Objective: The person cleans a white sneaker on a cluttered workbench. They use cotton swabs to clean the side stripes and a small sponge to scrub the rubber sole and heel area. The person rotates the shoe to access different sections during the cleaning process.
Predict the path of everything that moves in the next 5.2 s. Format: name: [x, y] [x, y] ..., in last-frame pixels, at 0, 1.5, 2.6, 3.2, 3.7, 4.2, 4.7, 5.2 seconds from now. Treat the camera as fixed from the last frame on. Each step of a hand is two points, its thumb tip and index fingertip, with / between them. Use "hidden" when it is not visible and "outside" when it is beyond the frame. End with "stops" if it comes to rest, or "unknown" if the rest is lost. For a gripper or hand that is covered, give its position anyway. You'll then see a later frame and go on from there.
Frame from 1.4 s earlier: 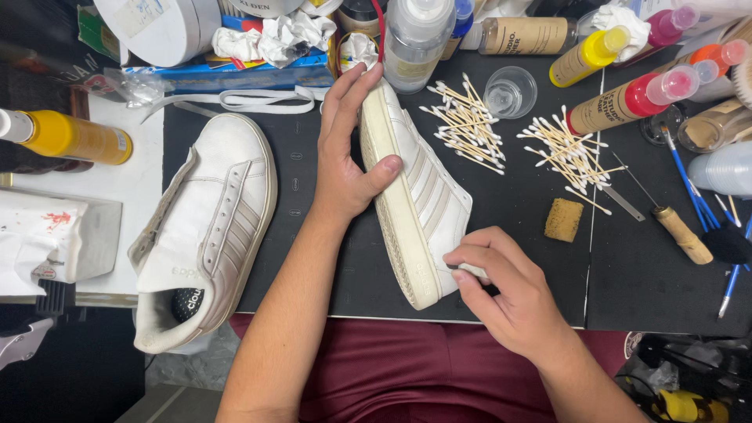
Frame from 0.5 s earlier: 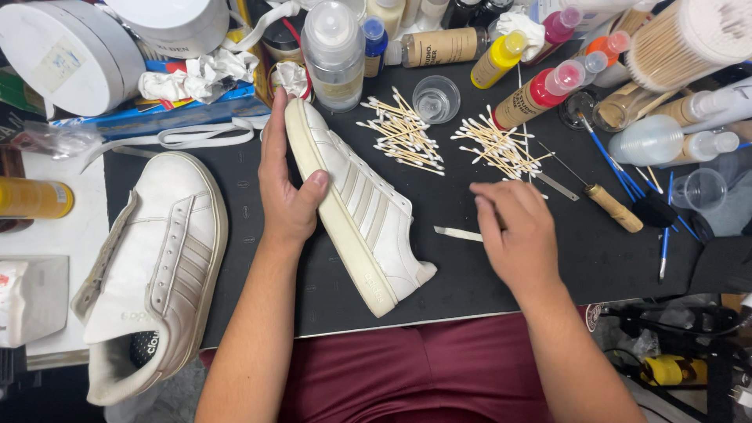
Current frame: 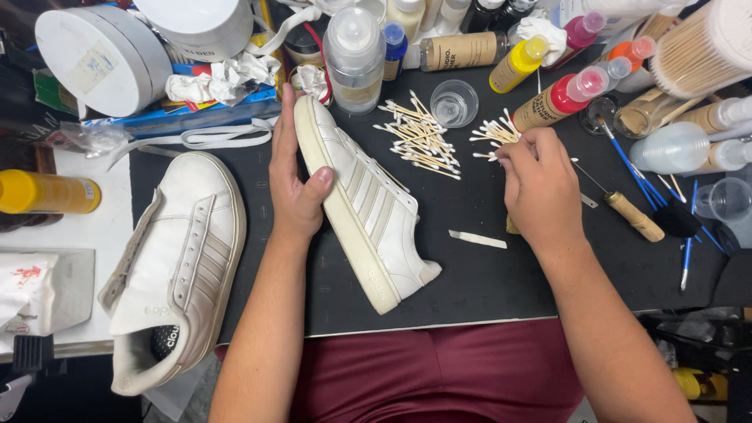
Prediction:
white sneaker with beige stripes: [362, 207] [358, 205] [355, 204] [355, 205] [355, 205] [350, 205] stops
wooden cotton swab: [498, 154] [471, 114] [411, 255] [397, 271] [390, 269] [407, 247] [414, 240] [415, 239]
left hand: [329, 174]/[286, 88] [325, 172]/[289, 90] [324, 174]/[288, 96] [327, 173]/[288, 98] [327, 172]/[289, 98] [312, 173]/[280, 96] [297, 176]/[279, 91] [307, 172]/[284, 97]
right hand: [502, 162]/[502, 155] [474, 109]/[481, 109] [420, 257]/[425, 242] [395, 272]/[391, 263] [391, 271]/[386, 261] [406, 250]/[399, 242] [381, 261]/[419, 259] [393, 256]/[419, 255]

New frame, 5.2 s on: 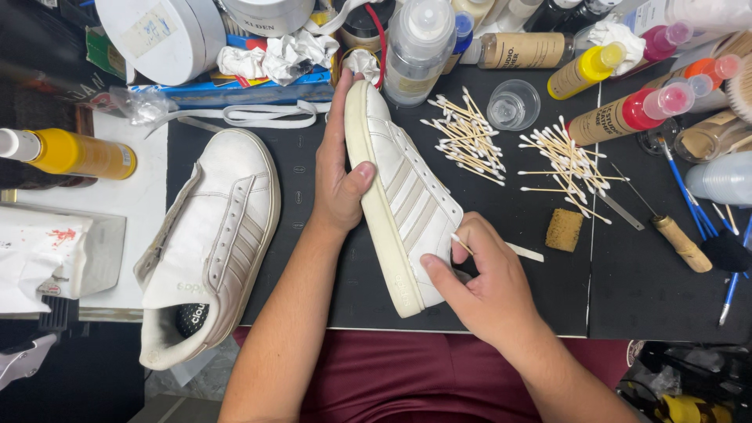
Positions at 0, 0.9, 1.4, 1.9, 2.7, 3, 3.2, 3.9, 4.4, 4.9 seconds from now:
white sneaker with beige stripes: [402, 197] [398, 205] [413, 198] [399, 209] [376, 252] [381, 259] [377, 257] [374, 248] stops
wooden cotton swab: [462, 244] [554, 100] [555, 102] [533, 105] [525, 106] [548, 167] [526, 231] [466, 255] [460, 252] [457, 251]
left hand: [367, 164]/[343, 78] [368, 165]/[335, 92] [373, 249]/[447, 228] [380, 276]/[444, 235] [436, 291]/[462, 213] [453, 276]/[452, 227] [451, 259]/[444, 228] [444, 240]/[446, 208] [443, 239]/[447, 209] unknown
right hand: [435, 259]/[465, 262] [547, 108]/[563, 93] [550, 99]/[561, 98] [527, 106]/[531, 102] [524, 110]/[526, 100] [553, 171]/[562, 163] [542, 243]/[555, 234] [480, 261]/[477, 248] [470, 261]/[468, 246] [468, 261]/[465, 244]

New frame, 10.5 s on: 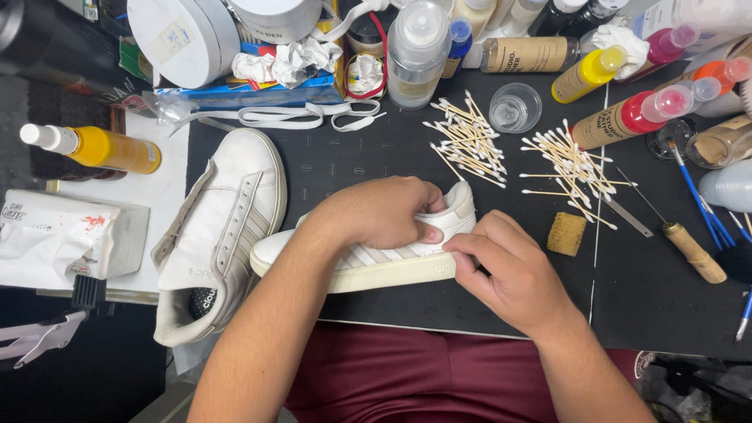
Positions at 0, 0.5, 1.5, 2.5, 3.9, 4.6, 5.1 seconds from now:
white sneaker with beige stripes: [369, 246] [371, 244] [370, 244] [369, 245] [369, 245] [368, 242] [368, 229]
wooden cotton swab: [442, 249] [436, 250] [437, 251] [441, 251] [434, 254] [472, 253] [476, 238]
left hand: [439, 241]/[444, 212] [438, 241]/[443, 213] [437, 242]/[442, 215] [438, 242]/[443, 214] [435, 241]/[441, 211] [440, 236]/[441, 209] [414, 263]/[431, 242]
right hand: [453, 256]/[451, 244] [448, 258]/[446, 246] [450, 256]/[448, 246] [451, 256]/[449, 246] [443, 260]/[443, 249] [481, 257]/[474, 249] [491, 233]/[481, 233]

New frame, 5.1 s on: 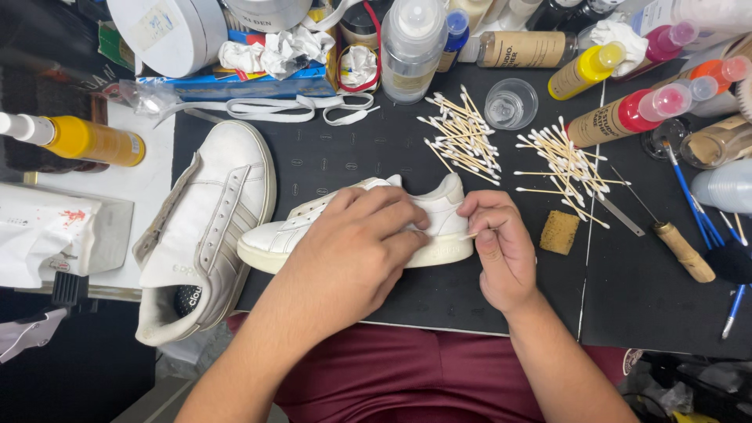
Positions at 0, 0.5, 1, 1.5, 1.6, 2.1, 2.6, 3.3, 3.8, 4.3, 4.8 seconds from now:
white sneaker with beige stripes: [358, 229] [361, 237] [364, 241] [364, 243] [365, 245] [364, 238] [359, 244] stops
wooden cotton swab: [468, 237] [477, 240] [478, 245] [476, 245] [477, 245] [485, 225] [523, 107] [509, 105] [525, 117] [529, 120] [476, 238]
left hand: [405, 264]/[423, 242] [426, 263]/[419, 251] [415, 267]/[416, 230] [386, 260]/[380, 244] [405, 249]/[395, 232] [423, 253]/[436, 195] [447, 237]/[443, 206] [453, 228]/[448, 202] [451, 229]/[445, 206] [451, 229]/[448, 203] [446, 229]/[445, 209]
right hand: [483, 233]/[473, 232] [494, 233]/[478, 234] [494, 236]/[479, 238] [493, 238]/[477, 241] [493, 237]/[477, 239] [485, 226]/[482, 221] [517, 99]/[524, 100] [502, 101]/[511, 101] [517, 119]/[524, 116] [527, 116]/[535, 116] [471, 242]/[465, 233]

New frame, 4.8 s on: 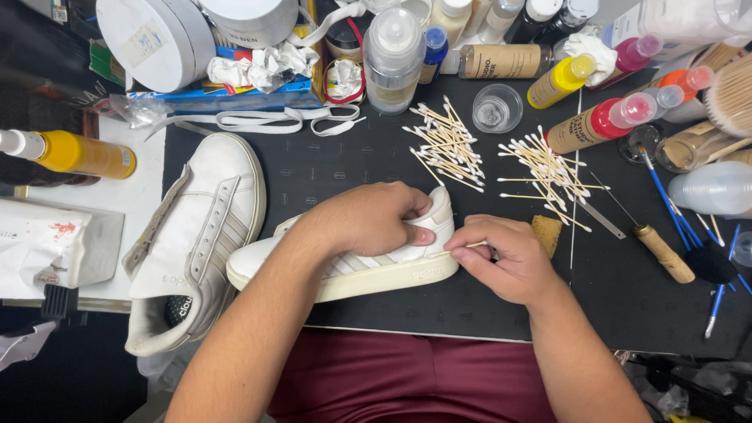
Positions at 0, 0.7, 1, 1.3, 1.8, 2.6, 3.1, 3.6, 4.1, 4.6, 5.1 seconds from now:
wooden cotton swab: [463, 248] [438, 253] [437, 254] [436, 255] [432, 259] stops
right hand: [458, 252]/[452, 244] [444, 257]/[444, 247] [442, 256]/[444, 248] [442, 256]/[444, 248] [439, 259]/[439, 253] [438, 260]/[440, 253] stops

